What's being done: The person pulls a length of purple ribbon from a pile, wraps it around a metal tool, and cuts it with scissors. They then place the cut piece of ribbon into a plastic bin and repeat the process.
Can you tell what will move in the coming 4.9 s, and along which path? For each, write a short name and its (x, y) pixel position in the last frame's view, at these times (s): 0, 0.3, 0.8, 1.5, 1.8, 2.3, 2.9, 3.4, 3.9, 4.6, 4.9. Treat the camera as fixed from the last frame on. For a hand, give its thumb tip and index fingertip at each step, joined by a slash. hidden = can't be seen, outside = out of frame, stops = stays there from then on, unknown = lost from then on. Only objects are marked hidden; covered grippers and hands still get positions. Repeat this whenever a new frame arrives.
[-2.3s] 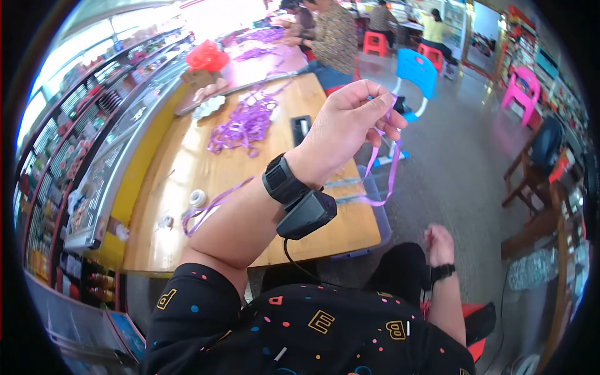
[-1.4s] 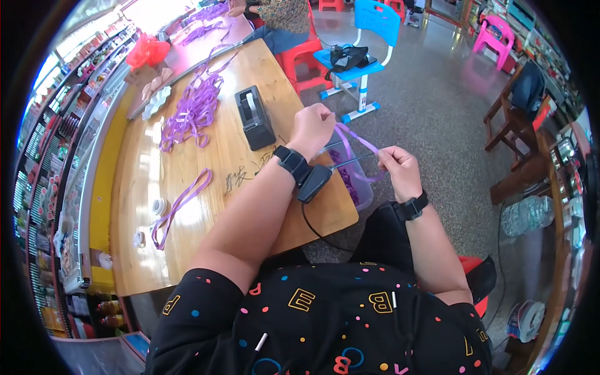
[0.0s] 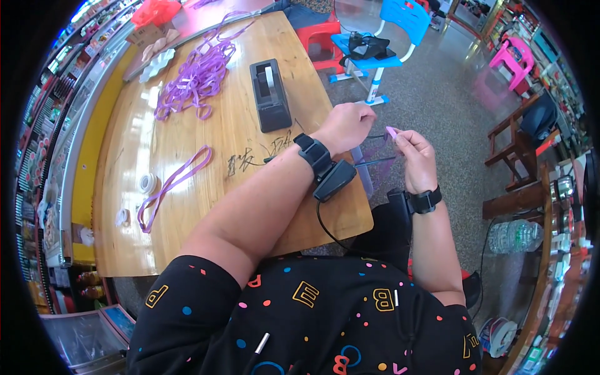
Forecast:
purple ribbon loop: (390, 134) (392, 131) (381, 141) (383, 153) (384, 154) (388, 153) (368, 150) (362, 154) (368, 159) (376, 168) (383, 174)
left hand: (370, 118)/(373, 118) (370, 117)/(373, 118) (375, 121)/(371, 122) (377, 132)/(371, 131) stops
right hand: (397, 138)/(392, 138) (397, 131)/(393, 131) (386, 146)/(383, 148) (394, 168)/(392, 169) (397, 171)/(394, 175) (403, 169)/(399, 174) (361, 175)/(360, 176) (352, 167)/(350, 162) (363, 180)/(363, 183) (384, 195)/(383, 198) (394, 192)/(393, 196)

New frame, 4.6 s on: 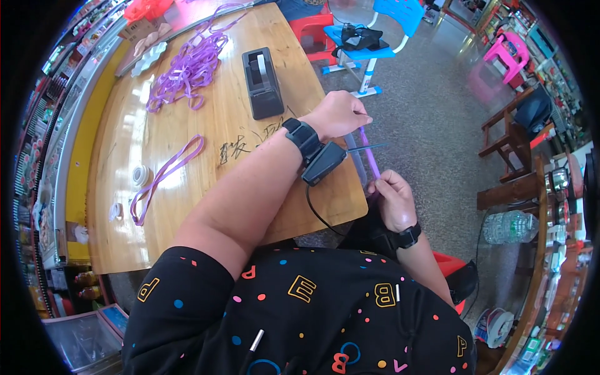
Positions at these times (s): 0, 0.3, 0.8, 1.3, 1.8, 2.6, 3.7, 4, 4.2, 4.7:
purple ribbon loop: (369, 155) (376, 160) (390, 161) (409, 136) (375, 109) (360, 123) (368, 147) (374, 157) (379, 162) (393, 164)
left hand: (369, 120)/(361, 118) (367, 118)/(362, 117) (366, 117)/(366, 115) (375, 139)/(373, 136) (376, 108)/(371, 112) (348, 104)/(345, 105) (367, 123)/(362, 120) (368, 127)/(367, 124) (370, 143)/(371, 139) (374, 158)/(378, 152)
right hand: (377, 181)/(377, 184) (388, 178)/(387, 181) (410, 173)/(407, 178) (419, 107)/(411, 111) (392, 60)/(384, 64) (373, 132)/(369, 124) (377, 163)/(371, 170) (384, 167)/(380, 178) (393, 168)/(388, 181) (407, 166)/(401, 181)

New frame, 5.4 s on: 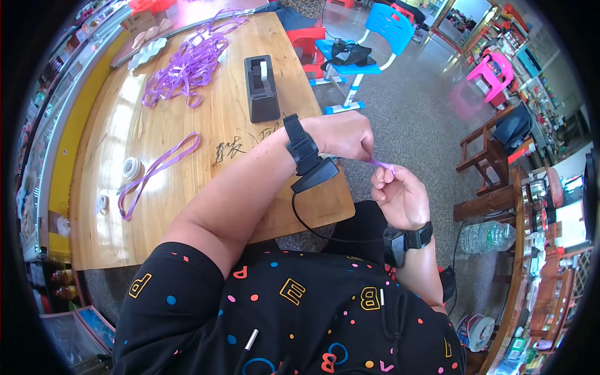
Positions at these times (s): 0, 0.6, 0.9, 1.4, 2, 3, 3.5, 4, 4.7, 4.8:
purple ribbon loop: (383, 166) (387, 159) (370, 128) (355, 128) (351, 136) (349, 140) (350, 145) stops
left hand: (367, 159)/(366, 157) (365, 160)/(367, 160) (366, 144)/(362, 143) (359, 121)/(353, 128) (348, 122)/(343, 119) (339, 121)/(335, 118) (336, 126)/(334, 125) (353, 132)/(345, 130) stops
right hand: (398, 169)/(393, 181) (397, 159)/(395, 169) (426, 166)/(413, 162) (436, 374)/outside (461, 241)/(436, 248) (368, 133)/(360, 127) (346, 139)/(342, 132) (349, 151)/(345, 148) (356, 161)/(350, 165) (356, 161)/(349, 165)

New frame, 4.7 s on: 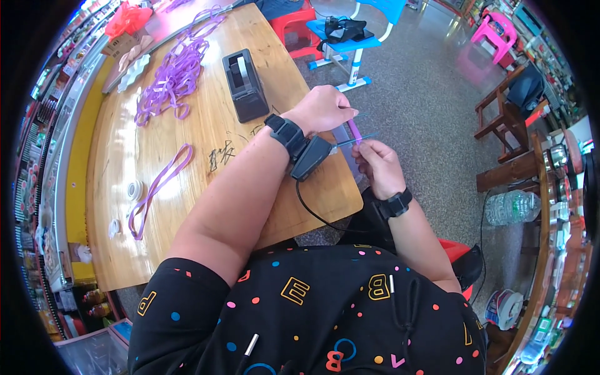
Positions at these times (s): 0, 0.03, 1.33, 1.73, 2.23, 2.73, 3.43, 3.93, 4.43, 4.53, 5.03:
purple ribbon loop: (354, 131) (354, 131) hidden hidden hidden hidden hidden (352, 116) (351, 124) (352, 126) (347, 122)
piece of clear tape: hidden hidden hidden hidden hidden hidden (267, 97) (317, 69) (350, 120) hidden hidden
left hand: (356, 112)/(344, 114) (356, 112)/(343, 114) (358, 146)/(357, 142) (360, 142)/(357, 143) (371, 137)/(378, 130) (374, 126)/(379, 119) (368, 125)/(373, 119) (361, 144)/(361, 143) (353, 153)/(352, 154) stops
right hand: (361, 145)/(354, 150) (361, 145)/(354, 150) (366, 140)/(364, 143) (385, 123)/(381, 125) (281, 76)/(280, 79) (253, 75)/(256, 75) (268, 108)/(272, 107) (324, 73)/(319, 75) (357, 116)/(345, 110) (356, 121)/(347, 115) (348, 128)/(346, 110)

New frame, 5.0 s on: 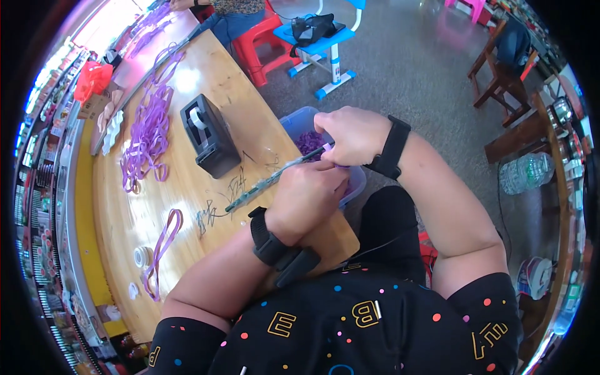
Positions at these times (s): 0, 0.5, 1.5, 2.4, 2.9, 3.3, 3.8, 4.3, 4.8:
purple ribbon loop: (328, 149) (333, 158) stops
right hand: (331, 154)/(325, 131) (365, 145)/(362, 154) (334, 154)/(326, 166) (341, 152)/(338, 161) (341, 150)/(338, 156) (338, 153)/(336, 157) (336, 156)/(330, 160) (332, 160)/(324, 166) (334, 147)/(324, 159)

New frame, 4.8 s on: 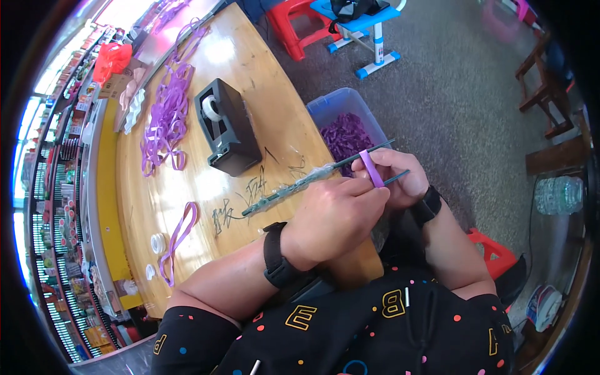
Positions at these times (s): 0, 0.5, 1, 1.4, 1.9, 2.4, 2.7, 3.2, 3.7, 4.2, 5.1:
purple ribbon loop: (371, 169) (418, 154) (447, 175) (393, 210) hidden hidden hidden hidden hidden hidden hidden
purple ribbon loop: hidden hidden hidden hidden hidden hidden hidden (169, 143) (78, 160) (275, 132) (400, 130)
left hand: (378, 204)/(383, 199) (388, 209)/(388, 206) (387, 193)/(384, 190) (388, 184)/(387, 178) (386, 164)/(379, 159) (206, 143)/(213, 133) (150, 151)/(146, 151) (172, 148)/(174, 150) unknown
right hand: (373, 150)/(360, 164) (410, 129)/(410, 146) (460, 146)/(435, 139) (391, 198)/(387, 194) (418, 204)/(412, 201) (420, 203)/(412, 199) (419, 202)/(411, 198) (419, 202)/(412, 197) (420, 201)/(413, 198) (442, 193)/(435, 191) (439, 157)/(429, 161)

